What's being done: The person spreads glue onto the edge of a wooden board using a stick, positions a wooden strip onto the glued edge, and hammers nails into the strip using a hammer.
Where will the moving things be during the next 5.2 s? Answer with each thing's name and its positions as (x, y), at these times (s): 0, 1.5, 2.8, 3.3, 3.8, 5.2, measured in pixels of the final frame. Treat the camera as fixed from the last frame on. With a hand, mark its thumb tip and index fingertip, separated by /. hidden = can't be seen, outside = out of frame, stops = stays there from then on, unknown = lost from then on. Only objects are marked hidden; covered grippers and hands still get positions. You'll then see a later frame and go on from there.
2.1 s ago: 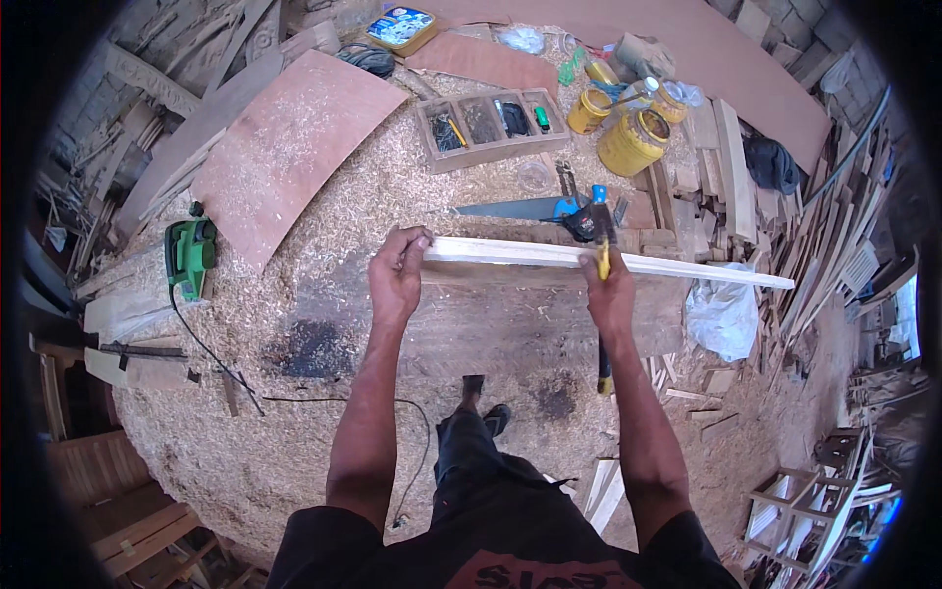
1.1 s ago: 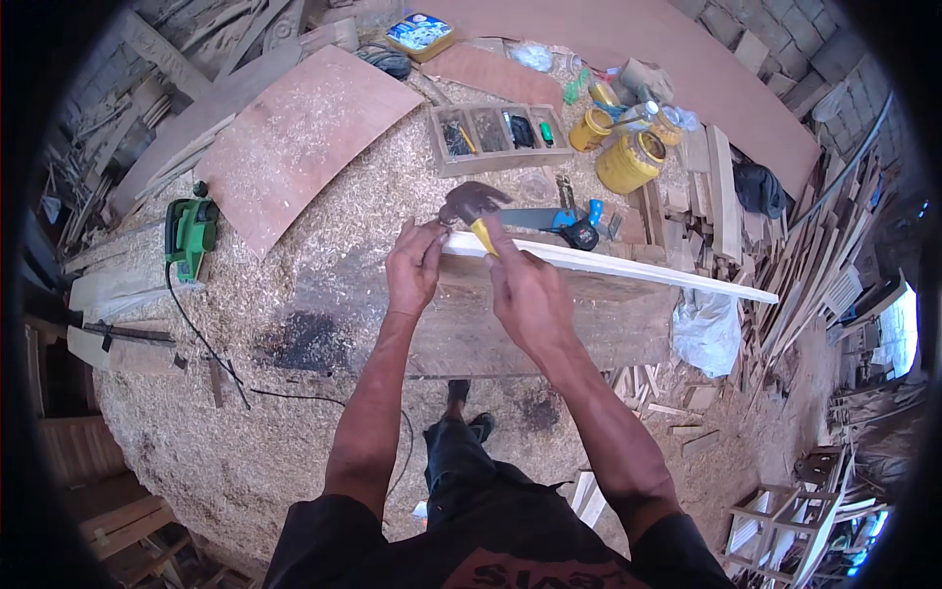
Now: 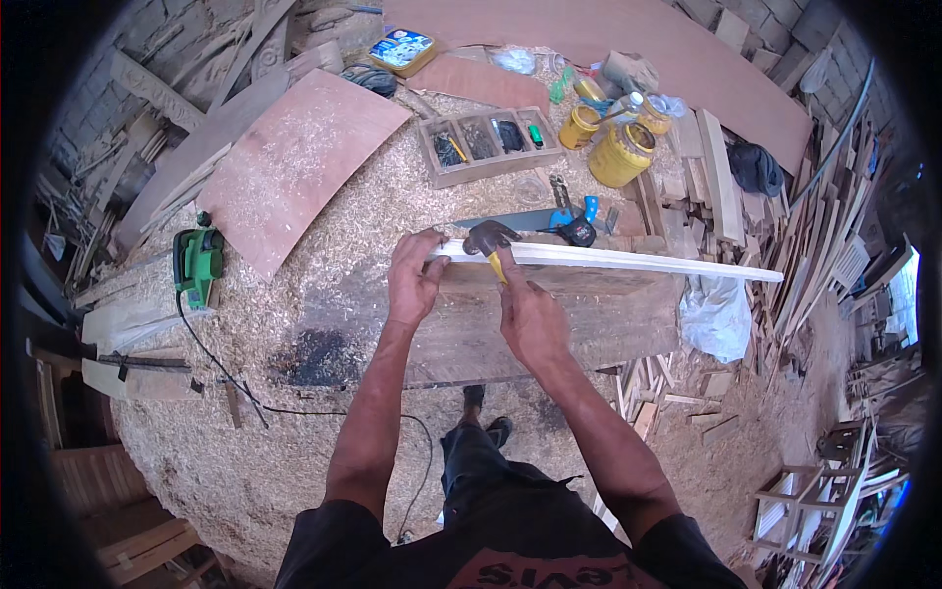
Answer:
claw hammer with yellow and black handle: (499, 269) (478, 248) (521, 217) (520, 204) (526, 209) (521, 230)
left hand: (446, 259)/(442, 238) (446, 259)/(444, 241) (412, 267)/(419, 244) (415, 264)/(423, 242) (419, 263)/(425, 243) (411, 246)/(412, 259)
right hand: (509, 294)/(510, 244) (496, 270)/(495, 215) (522, 248)/(536, 185) (522, 237)/(544, 169) (509, 241)/(524, 181) (526, 256)/(541, 204)

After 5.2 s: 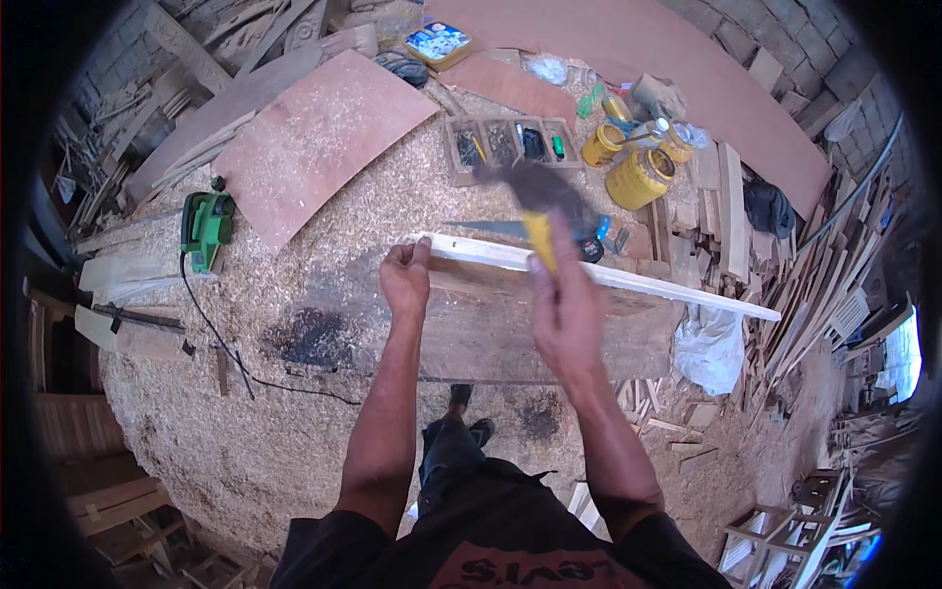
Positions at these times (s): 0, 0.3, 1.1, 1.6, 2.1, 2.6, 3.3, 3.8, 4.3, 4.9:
claw hammer with yellow and black handle: (542, 239) (509, 248) (602, 212) (593, 256) (532, 258) (516, 260) (648, 317) (650, 306) (647, 293) (624, 303)
long pale wooden strip: (601, 275) (601, 274) (634, 282) (629, 281) (600, 272) (604, 274) (641, 282) (641, 282) (641, 282) (607, 277)
small metal nail: hidden hidden hidden hidden hidden hidden hidden hidden (468, 207) (519, 252)
left hand: (427, 237)/(425, 249) (432, 234)/(432, 247) (431, 237)/(429, 252) (431, 236)/(433, 251) (430, 234)/(429, 248) (422, 237)/(424, 249) (487, 153)/(481, 151) (479, 132)/(475, 125) (486, 213)/(488, 207) (519, 253)/(521, 253)
right hand: (543, 265)/(565, 217) (522, 267)/(544, 217) (542, 243)/(588, 186) (544, 255)/(581, 212) (525, 275)/(540, 232) (518, 286)/(529, 244) (638, 315)/(651, 315) (639, 303)/(647, 303) (640, 290)/(648, 288) (622, 319)/(642, 290)

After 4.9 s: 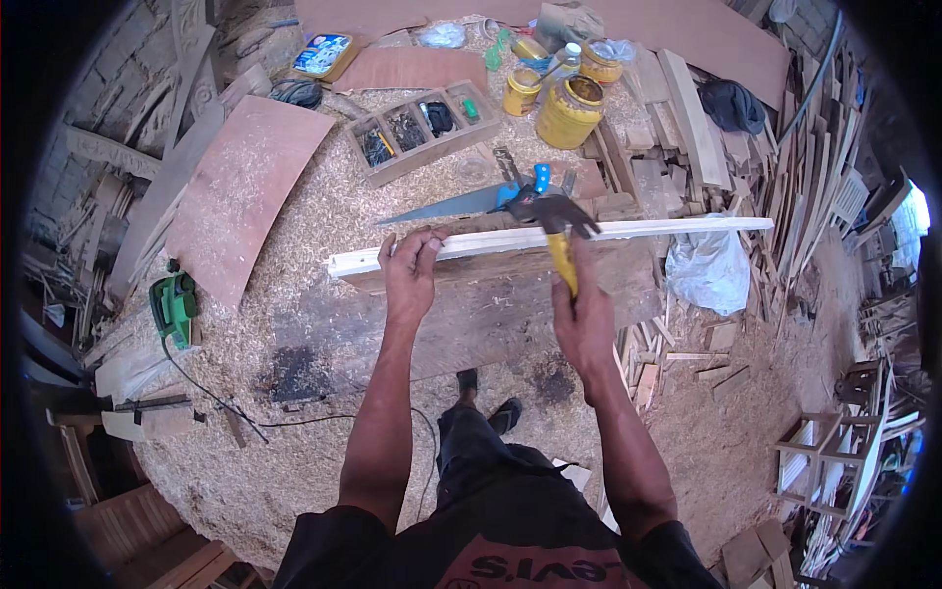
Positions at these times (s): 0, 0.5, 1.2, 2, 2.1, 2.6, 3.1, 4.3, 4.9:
claw hammer with yellow and black handle: (562, 259) (482, 243) (527, 224) (608, 290) (617, 295) (573, 301) (496, 262) (634, 154) (515, 232)
long pale wooden strip: (536, 236) (544, 234) (523, 236) (554, 238) (554, 238) (543, 234) (557, 235) stops
left hand: (438, 241)/(442, 239) (450, 238)/(452, 230) (456, 257)/(454, 230) (491, 249)/(480, 203) (524, 253)/(515, 208) (536, 245)/(529, 227) (549, 248)/(546, 226) (550, 244)/(544, 225) (547, 239)/(543, 227)
right hand: (564, 277)/(579, 238) (507, 272)/(493, 226) (516, 262)/(538, 193) (598, 311)/(619, 262) (609, 316)/(631, 269) (576, 331)/(596, 276) (521, 290)/(514, 241) (556, 212)/(601, 124) (530, 275)/(526, 224)

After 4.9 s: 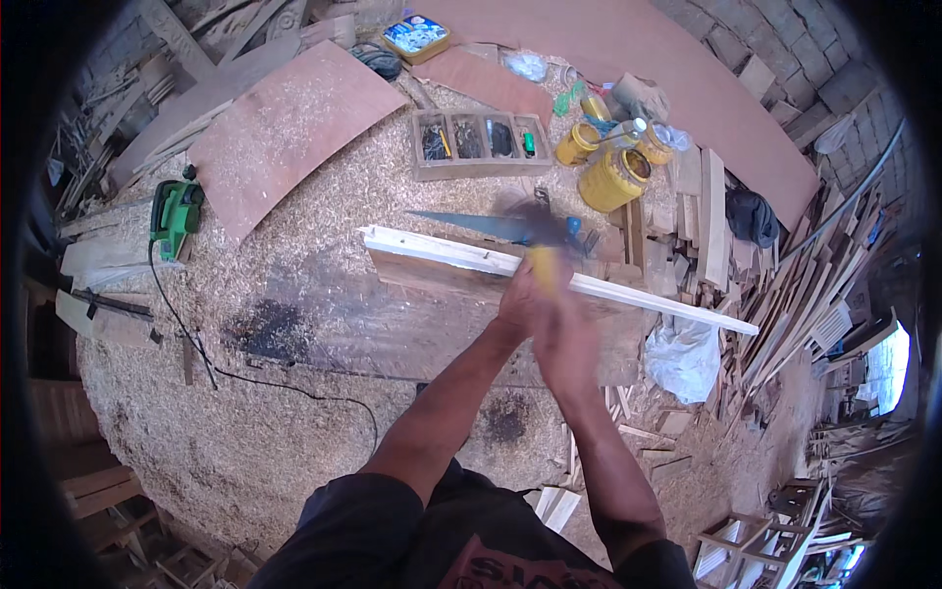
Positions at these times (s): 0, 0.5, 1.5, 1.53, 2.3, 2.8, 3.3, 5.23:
claw hammer with yellow and black handle: (546, 268) (492, 192) (519, 248) (528, 247) (525, 268) (591, 245) (494, 302) (522, 274)
long pale wooden strip: (577, 283) (506, 266) (517, 266) (516, 266) (575, 280) (560, 278) (571, 278) (573, 283)
right hand: (546, 311)/(558, 264) (549, 240)/(521, 177) (552, 283)/(527, 228) (548, 285)/(534, 226) (531, 295)/(536, 255) (566, 282)/(603, 233) (516, 330)/(471, 293) (530, 304)/(537, 257)

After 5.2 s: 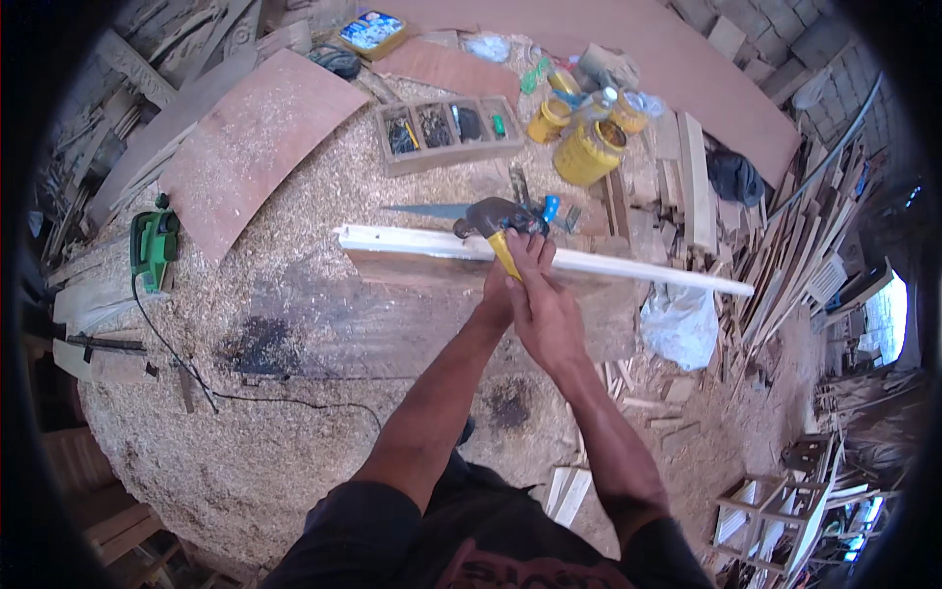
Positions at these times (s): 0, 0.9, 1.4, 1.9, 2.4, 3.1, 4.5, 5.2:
claw hammer with yellow and black handle: (505, 256) (509, 249) (578, 229) (612, 277) (485, 263) (608, 273) (627, 292) (620, 272)
long pale wooden strip: (561, 259) (559, 260) (548, 251) (561, 257) (553, 257) (548, 267) (567, 286) (577, 267)
left hand: (546, 267)/(543, 245) (546, 265)/(547, 241) (540, 267)/(545, 242) (545, 270)/(546, 247) (507, 248)/(516, 233) (528, 274)/(530, 254) (433, 109)/(431, 108) (535, 251)/(536, 245)
right hand: (516, 287)/(519, 237) (518, 284)/(523, 232) (561, 269)/(600, 211) (563, 285)/(599, 243) (506, 300)/(503, 258) (589, 274)/(602, 269) (614, 283)/(622, 286) (613, 273)/(631, 262)

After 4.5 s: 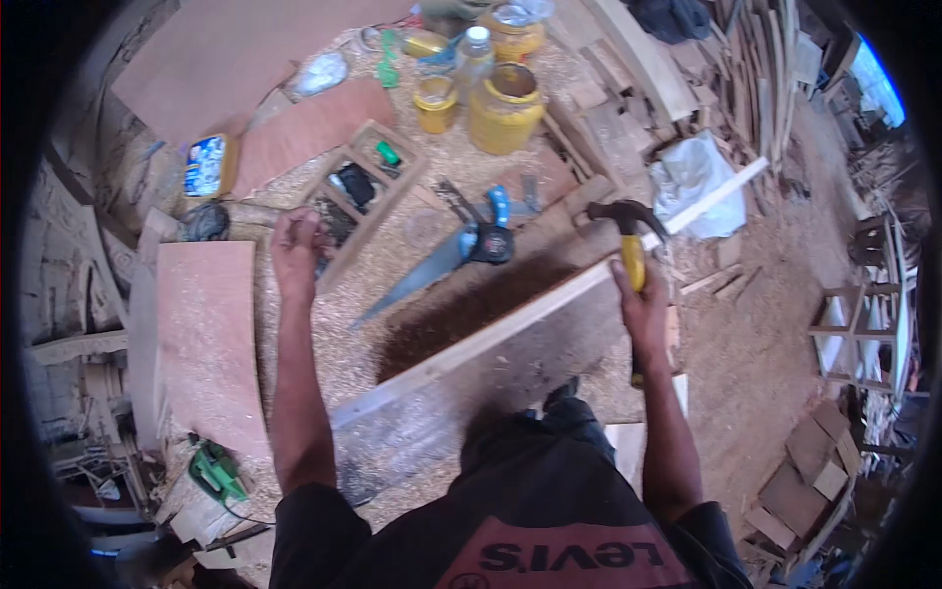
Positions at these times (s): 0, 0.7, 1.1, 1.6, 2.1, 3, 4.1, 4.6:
claw hammer with yellow and black handle: (634, 262) (615, 249) (603, 314) (624, 326) (600, 303) (674, 271) (653, 309) (654, 351)
long pale wooden strip: (567, 292) (567, 265) (535, 275) (542, 266) (540, 269) (576, 229) (528, 262) (533, 260)
small metal nail: hidden (541, 312) (538, 313) (539, 316) (537, 311) hidden (574, 341) hidden
left hand: (314, 216)/(313, 211) (511, 299)/(510, 289) (510, 294)/(511, 285) (515, 289)/(515, 279) (516, 302)/(515, 283) (583, 254)/(573, 240) (601, 250)/(589, 235) (604, 254)/(589, 243)
right hand: (615, 266)/(626, 252) (609, 260)/(622, 226) (612, 342)/(618, 292) (624, 349)/(643, 307) (613, 327)/(604, 284) (671, 298)/(690, 249) (654, 329)/(672, 289) (661, 349)/(664, 337)

